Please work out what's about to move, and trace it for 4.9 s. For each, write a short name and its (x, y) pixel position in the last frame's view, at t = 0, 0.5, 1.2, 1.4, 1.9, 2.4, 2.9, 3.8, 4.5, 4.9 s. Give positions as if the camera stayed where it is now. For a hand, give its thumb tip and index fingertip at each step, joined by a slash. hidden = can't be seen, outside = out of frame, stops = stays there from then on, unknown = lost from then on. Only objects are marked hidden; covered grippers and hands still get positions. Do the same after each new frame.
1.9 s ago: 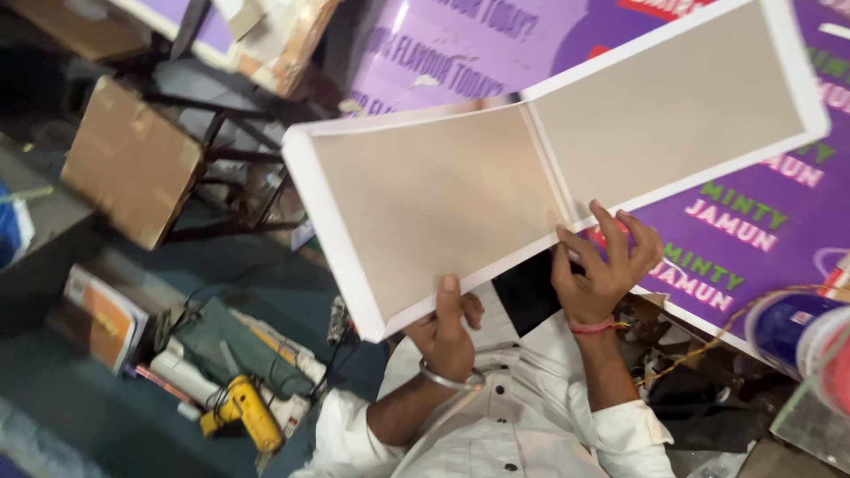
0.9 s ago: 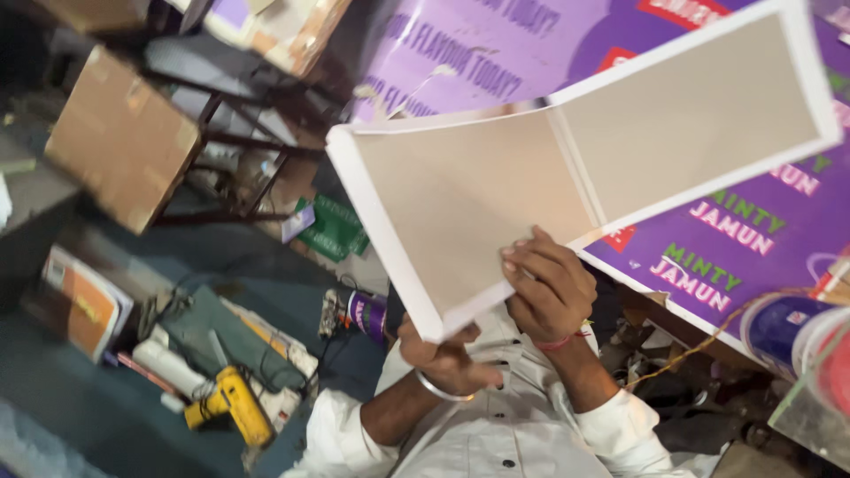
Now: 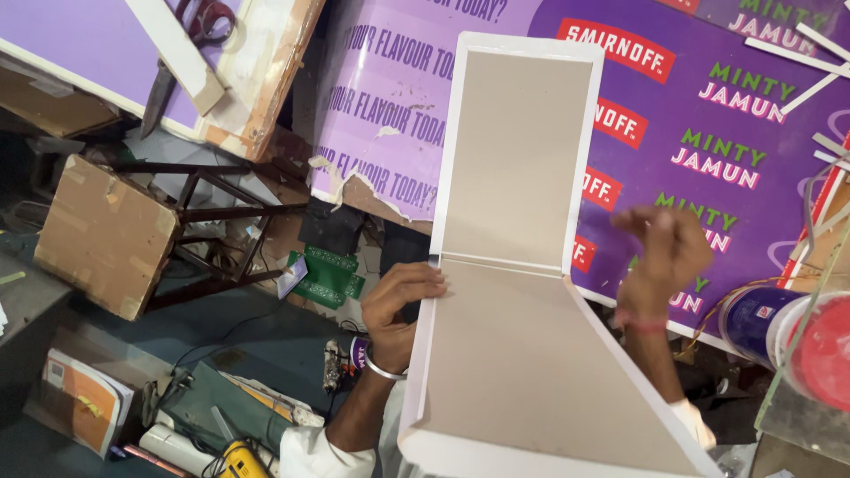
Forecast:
grey hinged cardboard cover with white edges: (502, 264) (507, 253) (497, 273) (502, 265) (495, 270) (494, 269) (500, 284) (491, 275) (483, 285) (527, 23)
left hand: (453, 305)/(441, 288) (431, 295)/(434, 259) (466, 132)/(452, 51) (466, 130)/(453, 51) (457, 136)/(452, 50) (480, 89)/(478, 54) (476, 123)/(472, 89) (478, 135)/(440, 78) (430, 257)/(437, 254) (365, 146)/(407, 128)
right hand: (660, 215)/(634, 214) (591, 91)/(601, 80) (589, 101)/(602, 73) (582, 99)/(602, 65) (572, 111)/(591, 79) (560, 111)/(585, 24) (560, 128)/(565, 101) (561, 144)/(566, 103) (536, 124)/(560, 95) (742, 59)/(765, 70)

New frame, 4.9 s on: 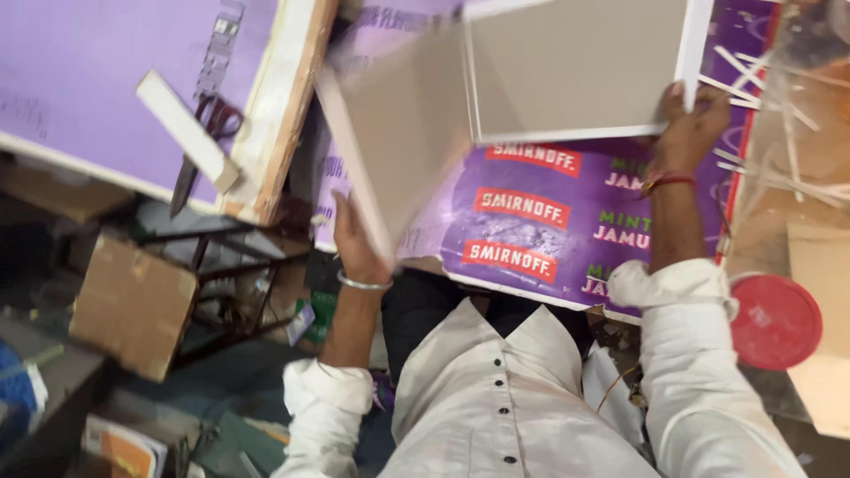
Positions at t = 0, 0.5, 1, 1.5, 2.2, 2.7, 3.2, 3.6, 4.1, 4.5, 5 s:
grey hinged cardboard cover with white edges: (471, 80) (507, 126) (462, 318) (474, 331) (475, 329) (474, 329) (479, 329) (482, 329) (479, 338) (478, 338) (482, 347)
left hand: (343, 200)/(379, 179) (475, 229)/(471, 201) (407, 389)/(432, 374) (433, 203)/(423, 194) (432, 174)/(428, 155) (433, 176)/(429, 154) (437, 177)/(429, 156) (437, 177)/(430, 155) (434, 181)/(429, 158) (449, 180)/(439, 158) (444, 199)/(439, 174)
right hand: (659, 88)/(679, 95) (469, 325)/(463, 307) (536, 235)/(537, 232) (513, 236)/(514, 218) (512, 235)/(511, 228) (512, 232)/(512, 223) (531, 197)/(556, 168) (532, 195)/(554, 167) (531, 201)/(551, 175) (533, 202)/(549, 144) (522, 207)/(529, 185)

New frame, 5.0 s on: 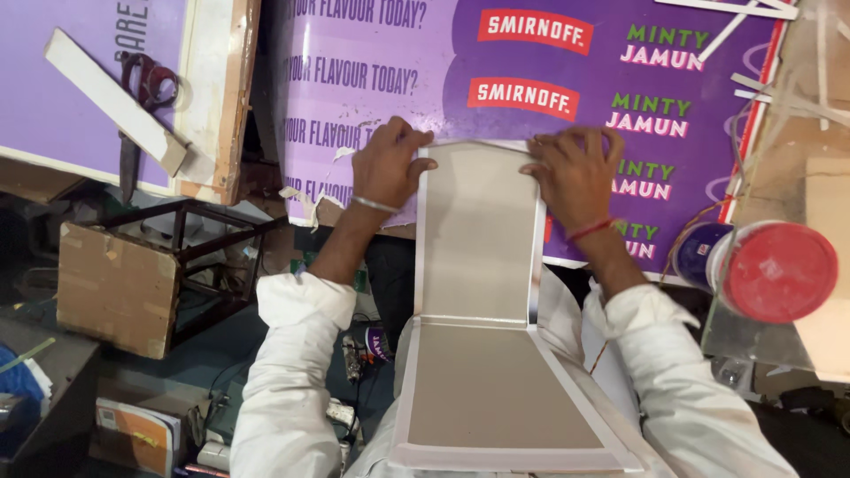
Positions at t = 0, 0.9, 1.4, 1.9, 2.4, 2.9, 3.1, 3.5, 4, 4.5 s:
grey hinged cardboard cover with white edges: (475, 323) (476, 323) (477, 321) (477, 324) (476, 317) outside outside stops
left hand: (437, 163)/(430, 135) (504, 192)/(473, 126) (527, 187)/(508, 133) (415, 217)/(398, 199) (435, 263)/(438, 247) outside (416, 125)/(417, 122) (385, 126)/(379, 121) (359, 108)/(350, 108) (365, 115)/(354, 115)
right hand: (524, 170)/(532, 144) (526, 190)/(534, 150) (530, 188)/(533, 149) (523, 186)/(552, 139) (545, 180)/(576, 136) (557, 181)/(572, 158) (546, 185)/(560, 163) (540, 182)/(552, 162) (539, 183)/(550, 164) (532, 200)/(542, 177)

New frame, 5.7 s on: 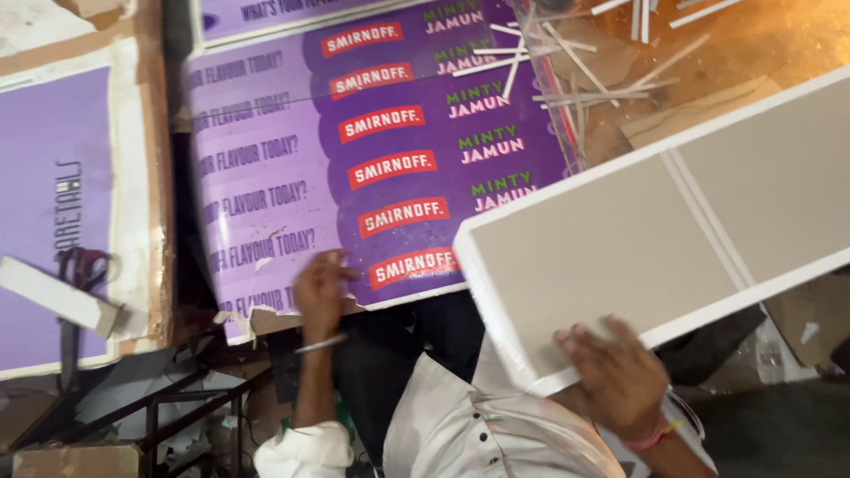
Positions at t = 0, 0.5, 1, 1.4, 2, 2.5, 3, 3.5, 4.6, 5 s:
grey hinged cardboard cover with white edges: (708, 219) (635, 280) (494, 303) (424, 313) (361, 247) (363, 254) (367, 259) stops
left hand: (334, 251)/(349, 254) (441, 274)/(445, 244) (334, 308)/(333, 280) (266, 342)/(260, 316) (200, 304)/(175, 276) (233, 304)/(193, 273) (265, 311)/(211, 283) (325, 282)/(286, 236) (400, 263)/(367, 197) (422, 231)/(393, 175)
right hand: (561, 366)/(570, 334) (499, 411)/(476, 381) (487, 278)/(458, 216) (484, 248)/(443, 193) (416, 192)/(401, 145) (407, 197)/(398, 161) (407, 194)/(402, 179) (405, 196)/(400, 180) (399, 190)/(398, 178) (411, 182)/(399, 155)

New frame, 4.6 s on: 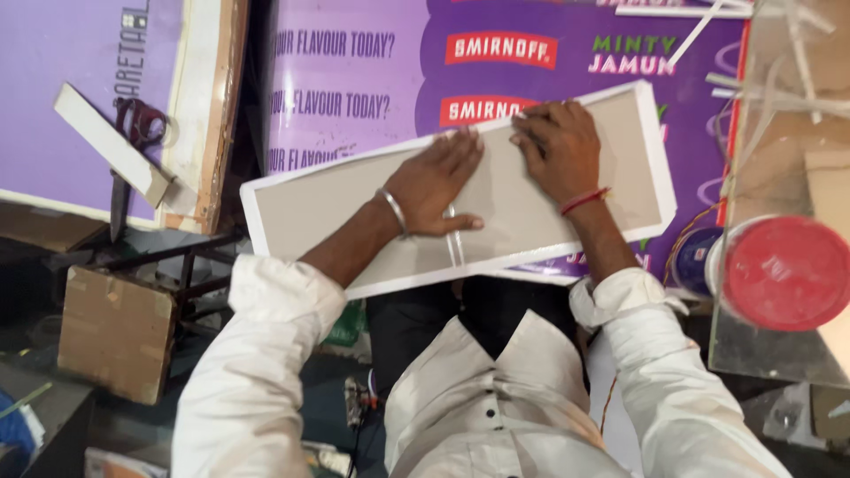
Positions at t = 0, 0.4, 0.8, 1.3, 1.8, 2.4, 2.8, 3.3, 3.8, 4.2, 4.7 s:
grey hinged cardboard cover with white edges: (448, 206) (449, 208) (439, 209) (442, 211) (441, 210) (436, 217) (439, 222) (437, 218) (439, 216) stops
left hand: (485, 218)/(475, 135) (519, 193)/(511, 120) (526, 187)/(503, 108) (526, 190)/(502, 112) (506, 191)/(480, 115) (359, 210)/(294, 181) (365, 212)/(309, 178) (357, 204)/(314, 182) (337, 229)/(286, 191) (333, 226)/(280, 184) (369, 259)/(359, 265)
right hand: (515, 139)/(519, 126) (532, 134)/(533, 99) (540, 131)/(532, 96) (546, 119)/(607, 81) (510, 143)/(530, 107) (506, 161)/(532, 124) (373, 222)/(363, 164) (367, 219)/(363, 171) (367, 218)/(357, 170) (366, 212)/(359, 166) (362, 211)/(356, 169)

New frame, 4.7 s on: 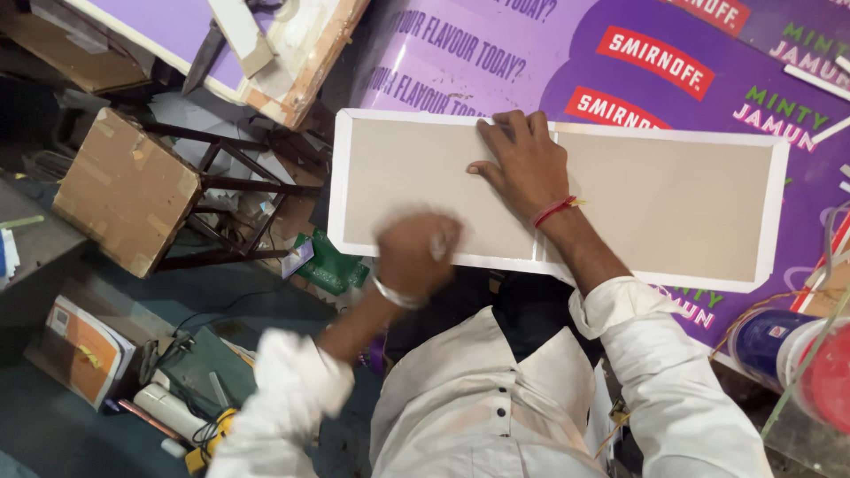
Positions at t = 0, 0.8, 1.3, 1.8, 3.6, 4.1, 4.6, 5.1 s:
grey hinged cardboard cover with white edges: (546, 198) (532, 202) (522, 193) (517, 199) (565, 104) (531, 129) (516, 154) (510, 172)
left hand: (458, 222)/(443, 224) (454, 251)/(440, 244) (440, 241)/(426, 234) (433, 240)/(421, 235) (668, 88)/(733, 72) (595, 134)/(629, 118) (606, 172)/(631, 143) (609, 249)/(613, 168)
right hand: (468, 171)/(480, 125) (502, 154)/(507, 113) (624, 126)/(627, 106) (647, 136)/(634, 98) (420, 269)/(415, 231) (643, 167)/(689, 120) (619, 196)/(653, 173) (622, 239)/(661, 199)

